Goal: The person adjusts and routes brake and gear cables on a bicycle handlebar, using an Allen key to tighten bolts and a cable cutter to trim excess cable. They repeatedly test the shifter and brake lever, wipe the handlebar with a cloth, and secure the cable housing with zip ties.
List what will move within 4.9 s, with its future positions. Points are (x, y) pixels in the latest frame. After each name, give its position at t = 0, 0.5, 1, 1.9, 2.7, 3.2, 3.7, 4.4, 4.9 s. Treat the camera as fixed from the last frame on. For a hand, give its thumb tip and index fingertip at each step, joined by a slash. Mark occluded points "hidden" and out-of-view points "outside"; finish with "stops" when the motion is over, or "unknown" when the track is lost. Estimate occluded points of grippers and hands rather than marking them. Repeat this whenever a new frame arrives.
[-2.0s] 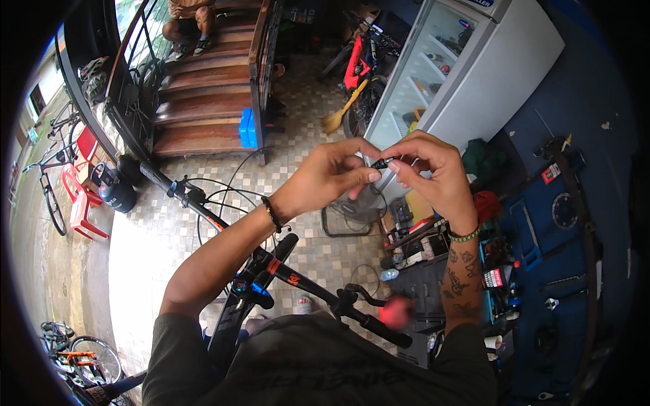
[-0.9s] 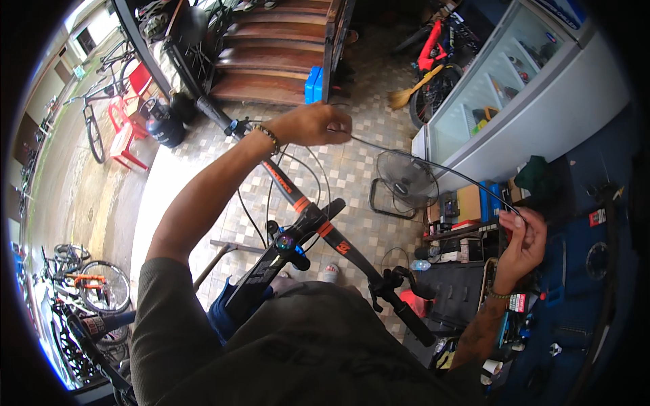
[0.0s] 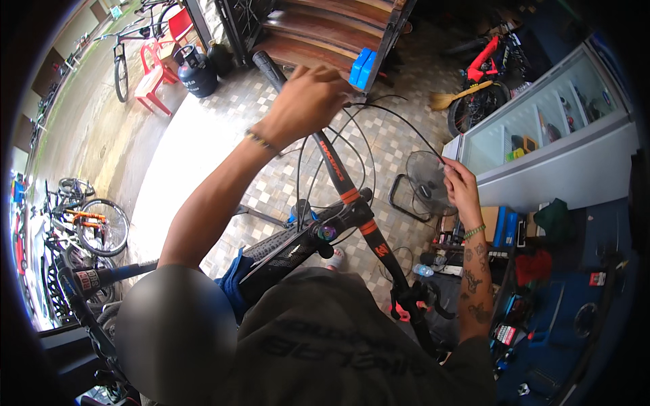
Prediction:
black cable housing: (402, 119) (402, 133) (391, 107) (379, 88) (366, 109) (354, 138) (335, 141) (408, 164) (403, 195)
small black cable grommet: (361, 105) (351, 97) (351, 97) (351, 97) (341, 116) hidden hidden hidden hidden
left hand: (335, 97)/(340, 90) (310, 167)/(314, 157) (313, 165)/(316, 153) (311, 165)/(316, 152) (313, 161)/(318, 150) (327, 143)/(328, 137) (308, 201)/(306, 201) (295, 216)/(291, 220) (289, 204)/(286, 190)
right hand: (447, 168)/(441, 161) (464, 185)/(460, 179) (424, 138)/(423, 144) (391, 97)/(398, 104) (350, 115)/(369, 120) (341, 150)/(347, 140) (349, 135)/(360, 133) (471, 208)/(471, 219) (431, 283)/(427, 274)

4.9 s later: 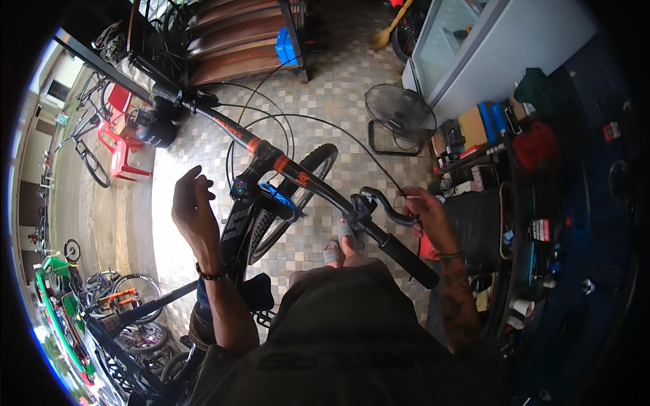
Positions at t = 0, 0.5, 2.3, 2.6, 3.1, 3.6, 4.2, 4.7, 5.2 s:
black cable housing: (330, 125) (316, 130) hidden hidden hidden hidden (297, 194) stops
silver Allen key: hidden hidden hidden hidden hidden hidden (466, 309) (309, 225) (355, 208)
left hand: (207, 178)/(204, 169) (335, 259)/(338, 251) (278, 237)/(276, 229) (295, 234)/(294, 227) (392, 261)/(391, 254) (418, 270)/(417, 264) (467, 314)/(469, 304) (308, 232)/(317, 224) (338, 218)/(345, 211)
right hand: (410, 201)/(402, 194) (380, 203)/(372, 200) (431, 319)/(427, 322) (480, 327)/(479, 327) (488, 363)/(490, 362) (497, 346)/(495, 349) (466, 313)/(467, 308) (380, 237)/(387, 218) (381, 229)/(376, 208)

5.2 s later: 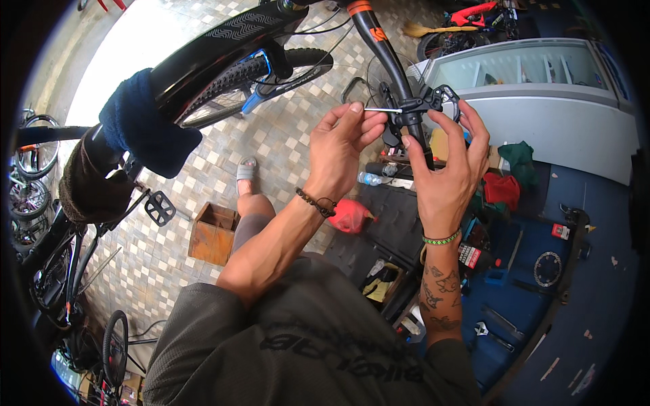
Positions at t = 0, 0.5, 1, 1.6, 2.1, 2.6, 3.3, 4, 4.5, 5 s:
silver Allen key: (378, 110) (379, 109) (375, 114) (370, 113) (369, 113) (360, 117) (362, 126) (375, 122) (370, 115) (379, 112)
black and orange bicycle handlebar: (357, 4) (359, 10) (360, 9) (368, 21) (352, 2) outside outside outside stops
left hand: (355, 107)/(359, 107) (355, 109)/(358, 107) (354, 116)/(362, 117) (344, 104)/(368, 117) (355, 117)/(355, 113) (339, 118)/(342, 143) (348, 135)/(345, 149) (366, 131)/(356, 148) (363, 119)/(355, 144) (375, 118)/(365, 130)
right hand: (411, 141)/(433, 115) (407, 115)/(408, 96) (393, 113)/(400, 107) (392, 109)/(398, 104) (389, 109)/(394, 104) (397, 126)/(423, 89) (390, 129)/(409, 97) (380, 128)/(399, 99) (378, 126)/(398, 98) (379, 127)/(393, 101)

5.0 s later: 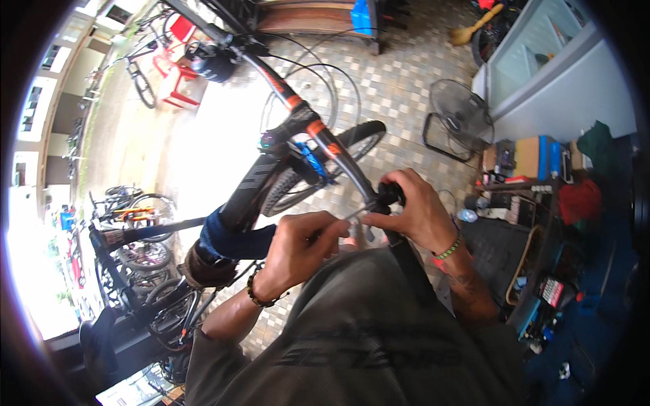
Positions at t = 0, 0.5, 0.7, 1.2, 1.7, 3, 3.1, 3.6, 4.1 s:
silver Allen key: (351, 216) (352, 217) (345, 214) (353, 215) (338, 218) (343, 220) (344, 220) (330, 216) (292, 217)
left hand: (343, 226)/(343, 233) (344, 234)/(338, 233) (320, 210)/(338, 240) (342, 227)/(329, 233) (323, 228)/(316, 242) (322, 241)/(324, 235) (322, 238)/(321, 234) (310, 231)/(305, 235) (281, 228)/(285, 241)
right hand: (367, 220)/(388, 184) (363, 219)/(383, 182) (362, 217)/(384, 184) (363, 219)/(383, 183) (364, 226)/(383, 186) (361, 224)/(384, 183) (362, 224)/(383, 183) (363, 221)/(384, 182) (427, 155)/(391, 166)

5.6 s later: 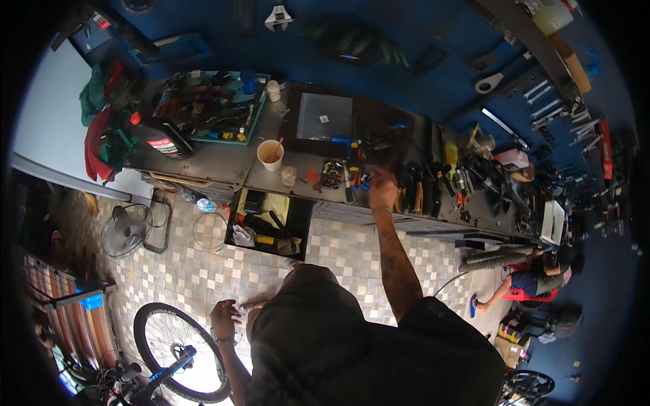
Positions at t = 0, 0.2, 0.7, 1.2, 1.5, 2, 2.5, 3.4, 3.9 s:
black cable cutter: (418, 188) (414, 182) hidden hidden hidden (112, 400) hidden outside outside
left hand: (227, 301)/(233, 302) (209, 339)/(214, 339) (233, 352)/(239, 355) outside outside (116, 393)/(110, 381) unknown
right hand: (374, 172)/(376, 170) (409, 186)/(417, 181) (424, 144)/(434, 138) (325, 129)/(338, 115) (251, 168)/(264, 145) (142, 392)/(131, 386) (104, 347)/(98, 338) (105, 304)/(107, 301) (101, 329)/(101, 328)

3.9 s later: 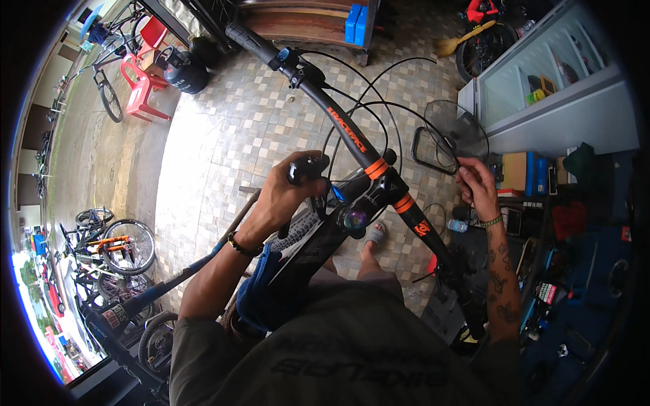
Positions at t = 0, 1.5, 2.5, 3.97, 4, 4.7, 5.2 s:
black cable housing: (408, 110) (416, 175) (420, 177) (423, 183) (419, 186) (403, 185) (403, 179)
black cable cutter: (308, 170) (290, 196) (334, 145) (311, 156) (310, 155) (205, 144) (273, 135)
left hand: (323, 185)/(319, 156) (304, 213)/(303, 198) (345, 151)/(353, 138) (328, 156)/(330, 146) (327, 156)/(329, 145) (196, 118)/(202, 106) (283, 135)/(288, 117)
right hand: (463, 169)/(457, 162) (463, 248)/(459, 239) (469, 253)/(465, 243) (453, 227)/(445, 219) (447, 229)/(440, 221) (427, 276)/(422, 265) (435, 275)/(428, 260)

